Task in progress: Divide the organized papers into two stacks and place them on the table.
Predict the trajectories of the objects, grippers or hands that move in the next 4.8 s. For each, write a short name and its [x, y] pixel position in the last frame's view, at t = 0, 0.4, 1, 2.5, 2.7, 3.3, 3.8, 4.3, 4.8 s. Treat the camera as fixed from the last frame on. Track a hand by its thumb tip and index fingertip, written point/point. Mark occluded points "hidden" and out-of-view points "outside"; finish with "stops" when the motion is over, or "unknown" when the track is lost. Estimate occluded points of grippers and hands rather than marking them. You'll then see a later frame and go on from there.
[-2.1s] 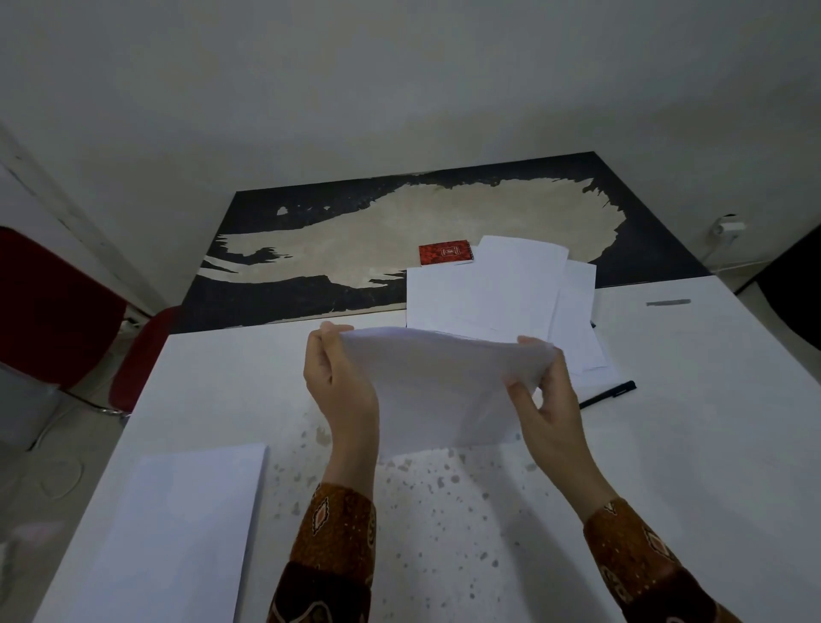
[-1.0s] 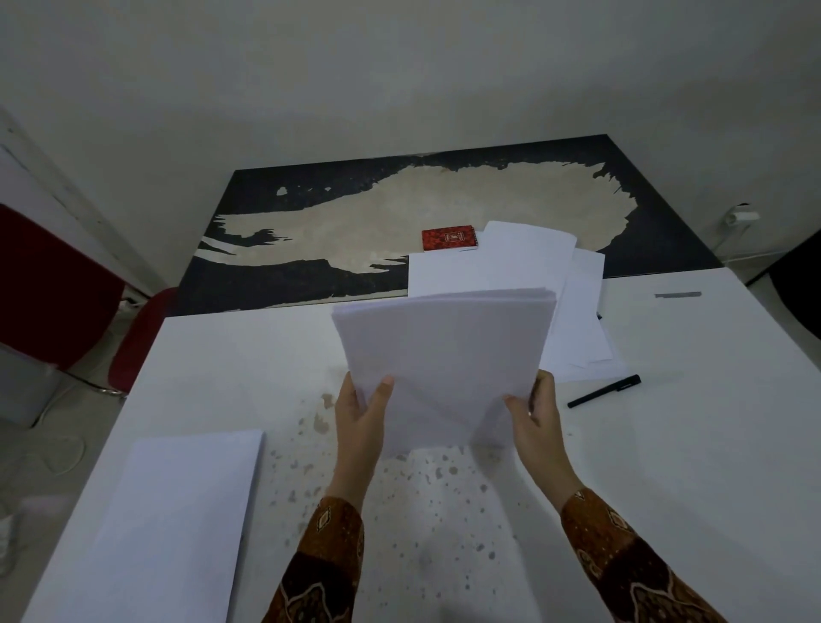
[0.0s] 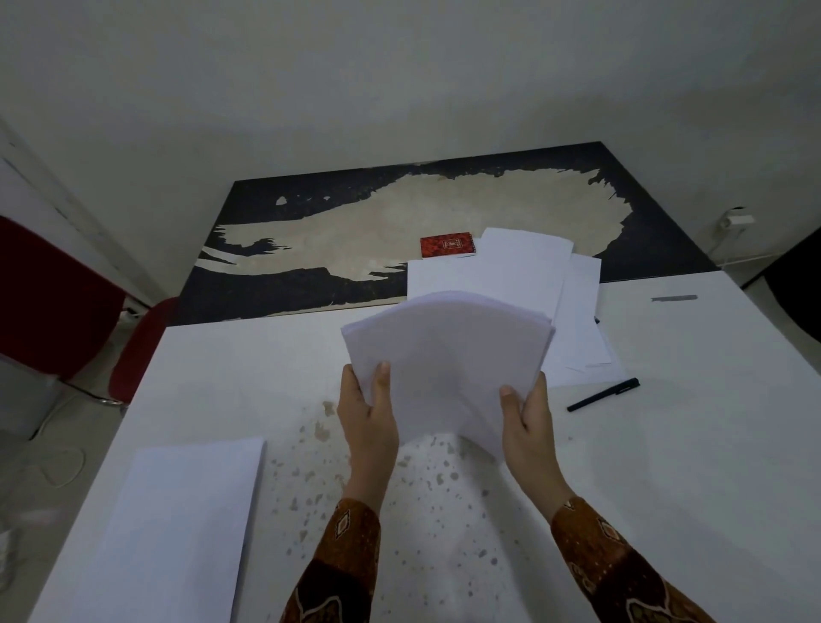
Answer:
stack of white paper: [446, 367] [446, 365] [416, 417] [390, 425] [400, 414] [401, 414] [396, 420] [400, 411] [401, 411]
white paper sheet: [521, 270] [521, 270] [521, 270] [416, 341] [404, 351] hidden hidden hidden hidden
white paper sheet: hidden hidden hidden [478, 280] [478, 280] [475, 280] [428, 362] [400, 392] hidden
white paper sheet: hidden hidden [432, 273] [432, 273] [432, 273] [432, 273] [432, 273] [447, 285] [446, 290]
left hand: [382, 361]/[382, 358] [386, 368]/[382, 363] [362, 401]/[342, 391] [333, 389]/[332, 395] [355, 392]/[340, 394] [345, 407]/[339, 397] [337, 404]/[338, 397] [351, 408]/[338, 398] [349, 414]/[339, 399]
right hand: [503, 385]/[505, 364] [498, 397]/[504, 376] [469, 399]/[466, 374] [485, 413]/[474, 401] [473, 399]/[473, 389] [497, 307]/[507, 310] [472, 403]/[470, 389] [478, 343]/[515, 325] [479, 347]/[511, 324]

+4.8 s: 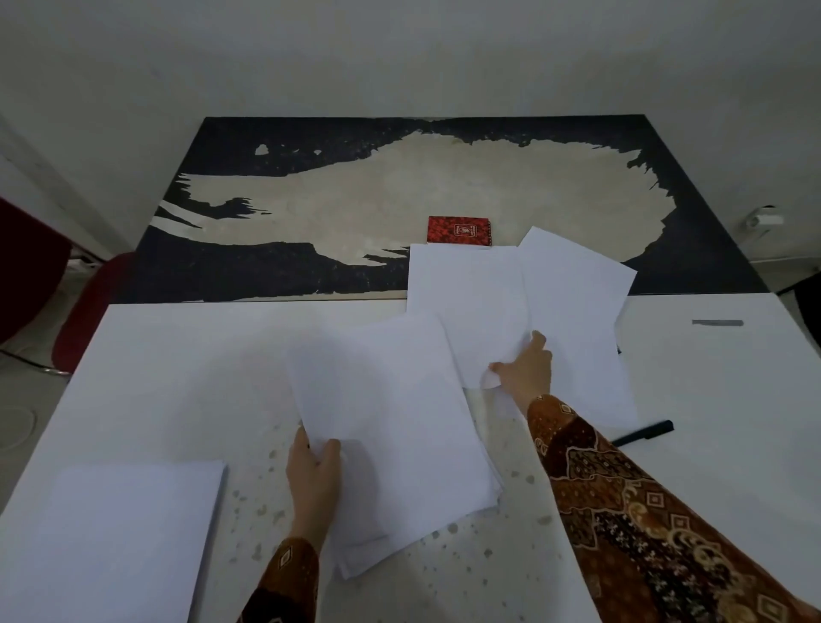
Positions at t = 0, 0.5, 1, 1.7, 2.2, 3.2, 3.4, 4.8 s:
white paper sheet: [468, 312] [515, 325] [453, 436] [406, 427] hidden hidden hidden hidden
white paper sheet: [571, 295] [571, 295] [571, 295] [566, 298] [553, 305] [547, 320] [545, 317] [418, 430]
left hand: [331, 441]/[319, 418] [327, 441]/[318, 419] [329, 418]/[318, 411] [349, 432]/[324, 416] [350, 431]/[319, 416] [328, 435]/[318, 412] [327, 435]/[318, 413] [350, 437]/[325, 420]
right hand: [491, 364]/[529, 338] [545, 367]/[554, 355] [492, 465]/[495, 439] [474, 351]/[521, 308] [538, 355]/[534, 309] [492, 384]/[525, 346] [532, 373]/[526, 345] [569, 371]/[627, 378]

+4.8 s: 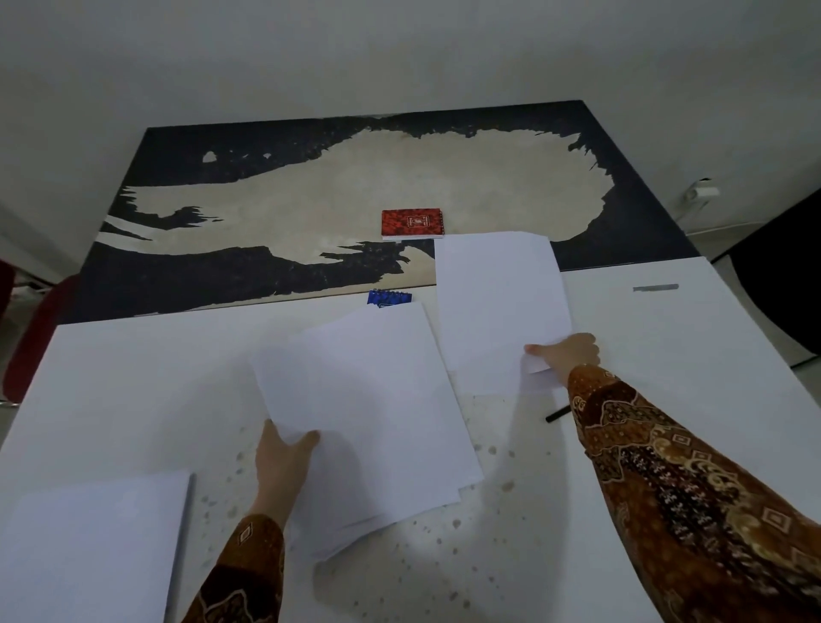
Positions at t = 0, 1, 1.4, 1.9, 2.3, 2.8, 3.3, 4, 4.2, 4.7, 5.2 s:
stack of white paper: [368, 424] [365, 429] [363, 436] [362, 424] [362, 422] [356, 436] [359, 435] [357, 442] [354, 445] [366, 390] [385, 414]
white paper sheet: [502, 306] [447, 285] [372, 416] [362, 415] hidden hidden hidden hidden hidden hidden hidden
white paper sheet: hidden [508, 356] [508, 356] [509, 337] [510, 331] [406, 382] [375, 424] [343, 462] hidden hidden hidden
clear pen with black cap: hidden hidden [546, 299] [546, 299] [546, 299] [460, 354] [432, 354] [486, 355] stops
left hand: [317, 429]/[292, 416] [308, 439]/[288, 414] [308, 421]/[296, 408] [315, 440]/[293, 414] [315, 441]/[293, 415] [306, 430]/[295, 413] [323, 434]/[287, 416] [310, 447]/[292, 422] [304, 450]/[287, 420] [296, 442]/[281, 404] [314, 448]/[294, 425]
right hand: [523, 346]/[577, 347] [494, 293]/[506, 291] [417, 450]/[432, 426] [468, 397]/[491, 360] [513, 367]/[495, 336] [421, 424]/[397, 407] [400, 413]/[395, 398] [403, 452]/[407, 402] [402, 433]/[429, 379] [454, 402]/[459, 377] [460, 440]/[472, 395]

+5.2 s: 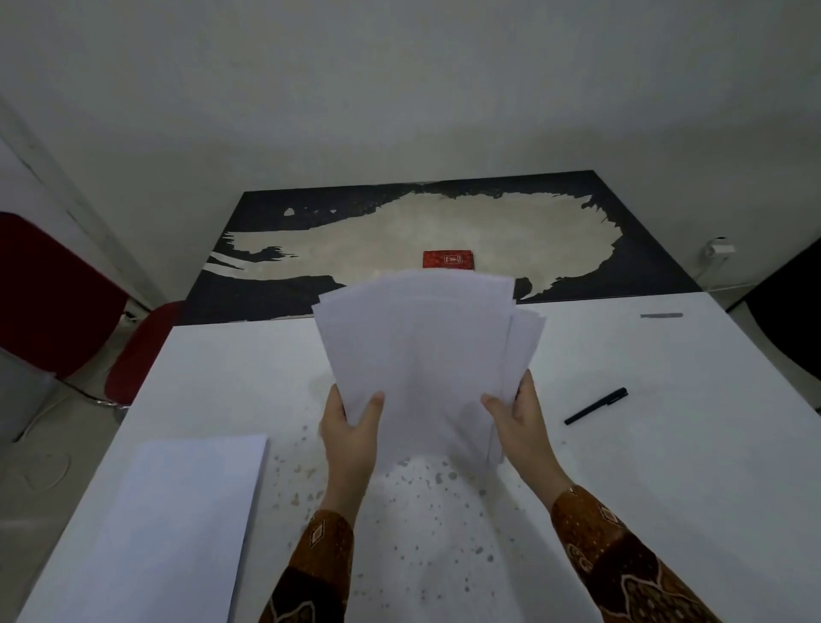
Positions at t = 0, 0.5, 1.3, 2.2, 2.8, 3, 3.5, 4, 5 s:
stack of white paper: [428, 369] [424, 397] [421, 408] [429, 389] [413, 393] [362, 420] [177, 574] [177, 563] [165, 559]
neat stack of white paper: [176, 530] [176, 530] [176, 530] [176, 530] [176, 530] [176, 530] hidden hidden [220, 554]
left hand: [377, 388]/[364, 369] [363, 361]/[343, 349] [350, 369]/[342, 364] [366, 412]/[356, 394] [352, 417]/[339, 394] [283, 426]/[270, 410] [106, 563]/[102, 567] [121, 542]/[112, 538] [111, 549]/[107, 546]
right hand: [485, 395]/[494, 361] [479, 381]/[522, 334] [482, 393]/[492, 363] [486, 424]/[493, 400] [474, 401]/[473, 390] [422, 416]/[427, 394] [240, 538]/[243, 535] [212, 513]/[259, 508] [207, 523]/[244, 509]

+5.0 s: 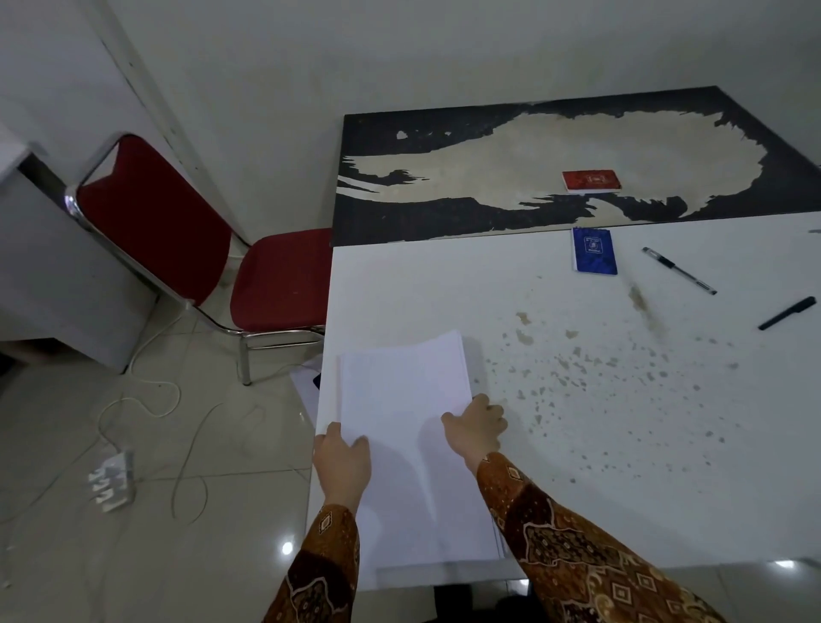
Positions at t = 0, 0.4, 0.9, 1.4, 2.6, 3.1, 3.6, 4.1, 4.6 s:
stack of white paper: [413, 446] [415, 443] [412, 331] [411, 344] [422, 335] [427, 341] [423, 335] [419, 332] [402, 441]
neat stack of white paper: [416, 452] [418, 451] [411, 327] hidden hidden hidden hidden hidden hidden
left hand: [360, 438]/[348, 437] [364, 435]/[342, 429] [358, 351]/[348, 331] [348, 301]/[337, 294] [366, 321]/[350, 310] [372, 327]/[352, 313] [380, 338]/[363, 327] [375, 350]/[371, 340] [356, 431]/[330, 419]
right hand: [452, 414]/[474, 405] [455, 408]/[457, 395] [473, 342]/[473, 316] [505, 270]/[492, 278] [492, 341]/[491, 325] [495, 349]/[497, 333] [488, 366]/[497, 350] [492, 364]/[493, 355] [462, 435]/[466, 410]

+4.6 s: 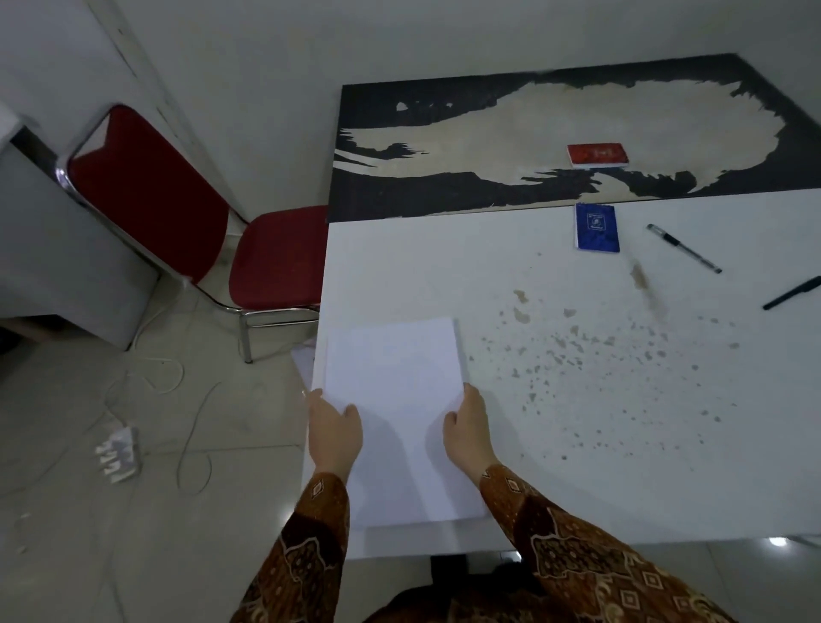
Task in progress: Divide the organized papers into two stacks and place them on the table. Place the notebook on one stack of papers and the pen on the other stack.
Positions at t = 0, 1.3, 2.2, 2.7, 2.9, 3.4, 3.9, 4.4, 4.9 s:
stack of white paper: [398, 417] [350, 424] stops
red pocket notebook: [598, 153] [598, 153] [599, 149] [636, 147] [670, 155] [633, 326] [573, 367] [521, 384] [535, 387]
blue pocket notebook: [597, 227] [597, 227] [588, 238] [594, 229] [589, 222] [581, 327] [576, 417] [525, 432] hidden
left hand: [348, 406]/[323, 394] [542, 280]/[529, 268] [593, 239]/[583, 200] [586, 212]/[582, 196] [583, 210]/[582, 205] [581, 301]/[592, 294] [547, 342]/[553, 338] [498, 382]/[497, 368] [530, 361]/[499, 341]
right hand: [454, 412]/[459, 387] [599, 302]/[589, 294] [607, 157]/[612, 133] [638, 158]/[641, 150] [676, 160]/[675, 153] [613, 296]/[609, 294] [572, 352]/[572, 332] [536, 378]/[524, 354] [540, 374]/[537, 369]

